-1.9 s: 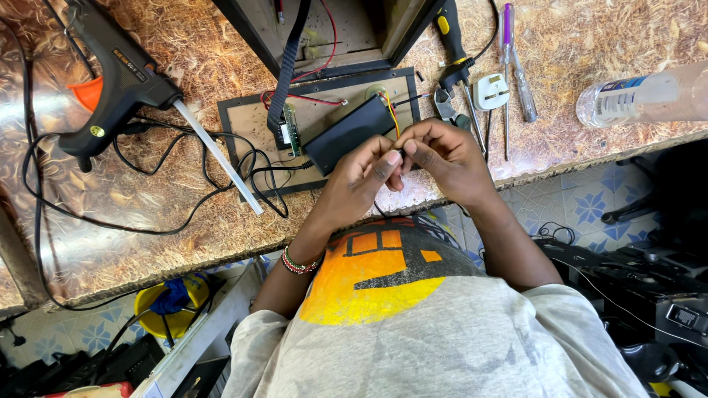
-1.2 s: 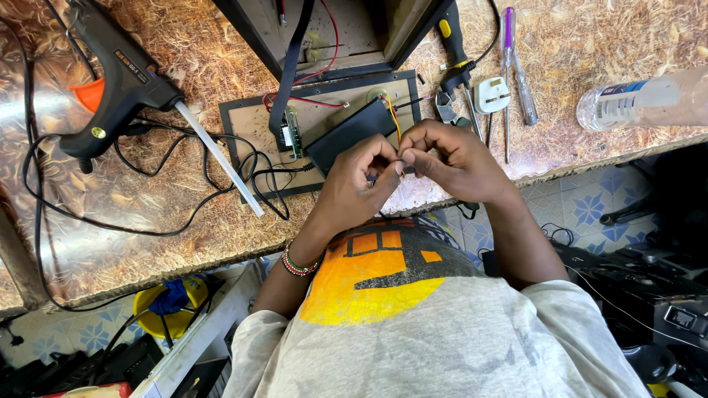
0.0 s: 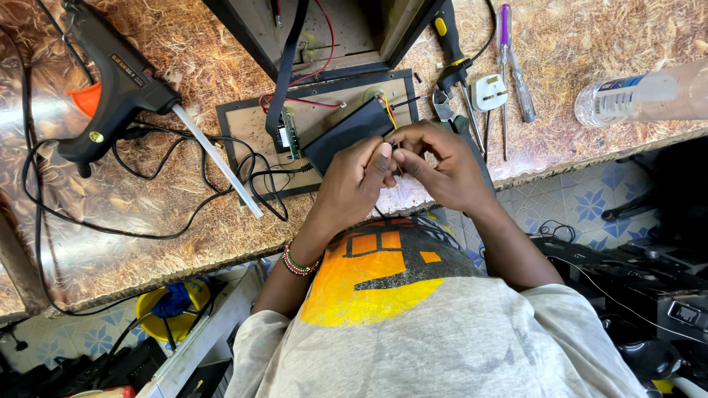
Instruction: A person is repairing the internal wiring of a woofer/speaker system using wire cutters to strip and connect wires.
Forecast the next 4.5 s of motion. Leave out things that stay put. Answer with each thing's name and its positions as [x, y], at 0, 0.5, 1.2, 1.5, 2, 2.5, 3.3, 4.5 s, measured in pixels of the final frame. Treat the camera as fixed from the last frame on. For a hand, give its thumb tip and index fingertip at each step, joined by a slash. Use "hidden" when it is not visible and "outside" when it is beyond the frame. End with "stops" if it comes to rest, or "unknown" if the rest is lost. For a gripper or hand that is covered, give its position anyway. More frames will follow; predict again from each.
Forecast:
green-handled wire cutters: [452, 121] [452, 121] [455, 133] [477, 149] [442, 151] [438, 152] [438, 152] [458, 146]
black power cord with blue and brown wire ends: [394, 148] [399, 147] [392, 136] [395, 136] [395, 132] [395, 129] [399, 128] [403, 138]
left hand: [382, 145]/[393, 169] [392, 146]/[398, 172] [401, 143]/[391, 131] [400, 146]/[395, 134] [393, 142]/[395, 134] [391, 143]/[393, 130] [399, 144]/[400, 131] [399, 141]/[409, 128]
right hand: [395, 152]/[390, 136] [409, 136]/[403, 139] [447, 165]/[466, 148] [460, 197]/[473, 185] [448, 165]/[456, 157] [435, 165]/[446, 162] [434, 165]/[450, 165] [453, 173]/[441, 196]

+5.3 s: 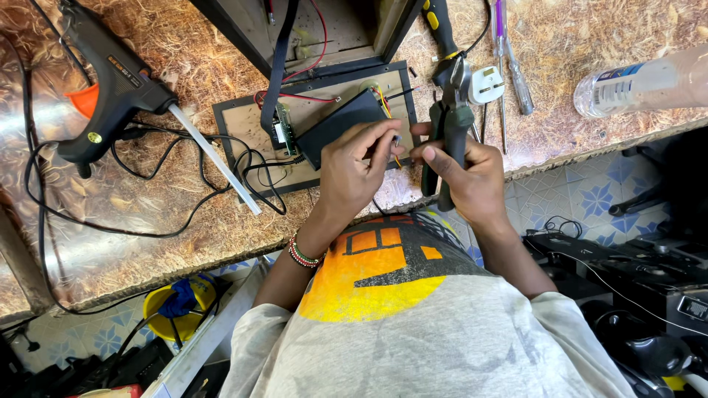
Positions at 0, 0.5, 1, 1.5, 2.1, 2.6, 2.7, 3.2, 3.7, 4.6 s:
green-handled wire cutters: [452, 119] [427, 108] [424, 107] [422, 107] [415, 112] [412, 115] [410, 114] [413, 110] [437, 109] [421, 157]
black power cord with blue and brown wire ends: [396, 139] [401, 138] [400, 140] [399, 141] [382, 137] [394, 138] [392, 137] [385, 137] [388, 133] [392, 131]
left hand: [392, 135]/[401, 119] [392, 140]/[400, 125] [390, 139]/[396, 125] [389, 140]/[394, 124] [376, 129]/[382, 127] [391, 137]/[391, 125] [388, 136]/[389, 127] [376, 128]/[383, 126] [387, 136]/[393, 123] [389, 121]/[386, 128]
right hand: [425, 149]/[418, 151] [407, 144]/[405, 145] [406, 147]/[401, 147] [399, 150]/[397, 144] [391, 147]/[394, 136] [389, 154]/[395, 139] [387, 152]/[392, 139] [388, 146]/[395, 144] [415, 143]/[422, 135] [420, 176]/[430, 171]

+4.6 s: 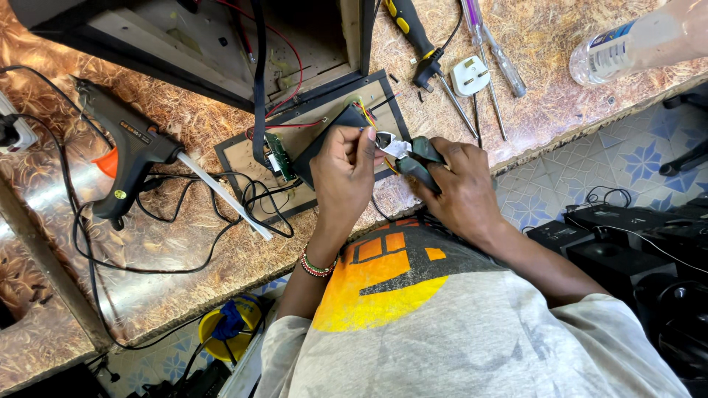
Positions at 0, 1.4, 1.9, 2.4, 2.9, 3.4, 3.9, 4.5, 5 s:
green-handled wire cutters: [416, 158] [422, 157] [418, 164] [432, 157] [432, 151] [431, 153] [432, 161] stops
left hand: [371, 132]/[371, 138] [371, 133]/[378, 128] [372, 133]/[377, 127] [380, 140]/[378, 128] [370, 141]/[374, 131] [371, 147]/[375, 141] [370, 150]/[379, 147] [385, 153]/[380, 142] [384, 156]/[384, 141]
right hand: [418, 177]/[427, 170] [425, 176]/[433, 166] [413, 180]/[425, 184] [426, 178]/[427, 202] [437, 167]/[441, 162] [442, 170]/[441, 166] [434, 181]/[449, 180] [418, 184]/[436, 188] [424, 183]/[443, 179]

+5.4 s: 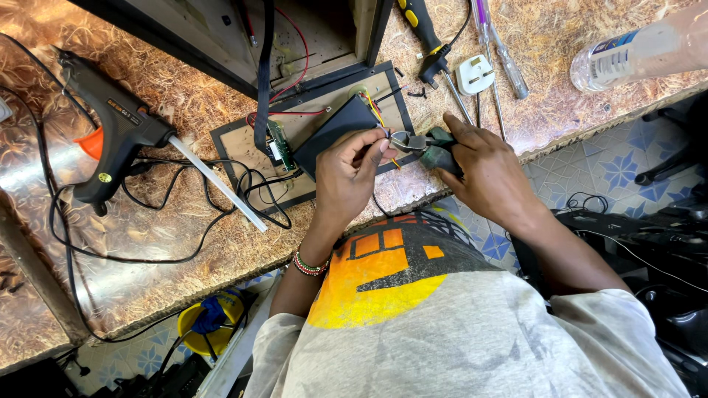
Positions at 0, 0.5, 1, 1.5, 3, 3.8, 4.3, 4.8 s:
green-handled wire cutters: [437, 149] [433, 144] [438, 151] [443, 144] [413, 156] [434, 154] [434, 147] [434, 154]
black power cord with blue and brown wire ends: [388, 135] [385, 133] [380, 126] [393, 127] [370, 150] [363, 145] [385, 141] [380, 127]
left hand: [382, 142]/[384, 135] [380, 141]/[383, 135] [376, 140]/[380, 135] [387, 138]/[398, 131] [372, 124]/[361, 142] [346, 138]/[401, 129] [381, 143]/[398, 150] [381, 129]/[398, 152]
right hand: [440, 169]/[453, 158] [434, 164]/[447, 153] [432, 172]/[444, 180] [447, 165]/[461, 156] [409, 179]/[415, 195] [421, 171]/[443, 173] [426, 168]/[430, 159] [431, 168]/[449, 162]

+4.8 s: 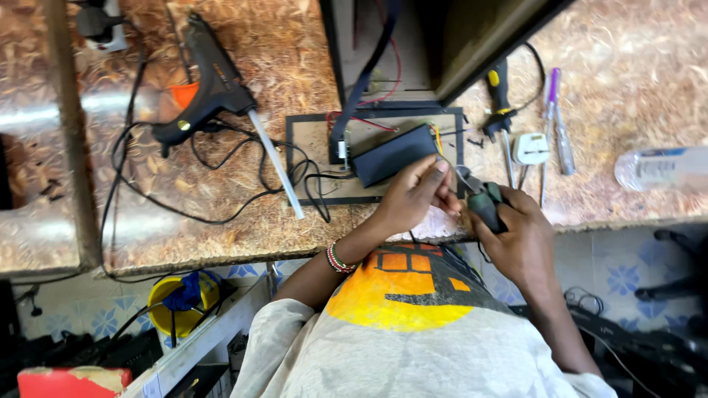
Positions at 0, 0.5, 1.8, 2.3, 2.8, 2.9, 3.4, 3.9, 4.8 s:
green-handled wire cutters: [482, 200] [481, 202] [474, 200] [500, 187] [501, 174] [501, 173] [518, 169] stops
black power cord with blue and brown wire ends: [445, 161] [447, 167] [426, 159] [432, 157] [435, 165] [435, 164] [447, 165] [455, 174] [456, 179]
left hand: [446, 163]/[453, 188] [444, 170]/[446, 191] [433, 159]/[426, 179] [439, 163]/[443, 180] [440, 174]/[449, 153] [437, 170]/[447, 153] [446, 167]/[450, 160] [452, 177]/[452, 171] [453, 176]/[452, 167]
right hand: [474, 212]/[491, 212] [470, 219]/[488, 216] [453, 216]/[456, 232] [491, 206]/[499, 208] [486, 196]/[503, 191] [488, 194]/[502, 190] [485, 184]/[484, 171] [460, 174]/[461, 170] [461, 183]/[459, 180]

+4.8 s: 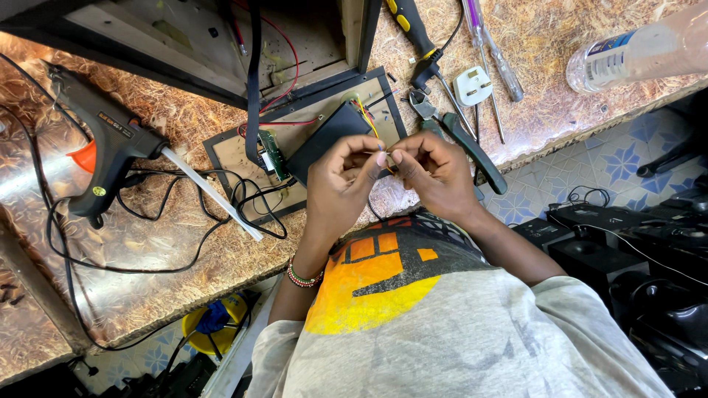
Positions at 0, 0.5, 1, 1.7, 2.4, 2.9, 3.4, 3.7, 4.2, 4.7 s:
green-handled wire cutters: [445, 126] [445, 126] [445, 126] [441, 128] [454, 162] [417, 141] [415, 136] [416, 138] [423, 141] [419, 144]
yellow and red wires with white connector: [371, 124] [371, 124] [374, 134] [355, 111] [329, 123] [345, 116] [363, 116] [365, 120] [389, 113] [394, 107]
black power cord with blue and brown wire ends: [387, 154] [380, 148] [365, 153] [365, 153] [365, 153] [365, 153] [365, 153] hidden hidden hidden
left hand: [380, 155]/[377, 143] [355, 147]/[361, 137] [334, 143]/[342, 130] [351, 118]/[357, 103] [347, 123]/[342, 121] [348, 118]/[354, 100] [361, 122]/[364, 103] [360, 124]/[366, 105] [384, 115]/[387, 99] [386, 112]/[392, 98]
right hand: [394, 155]/[392, 152] [402, 150]/[397, 138] [388, 173]/[393, 162] [435, 160]/[458, 131] [445, 194]/[436, 198] [406, 155]/[430, 150] [409, 145]/[419, 145] [409, 152]/[422, 149] [407, 155]/[429, 171] [401, 163]/[415, 169]

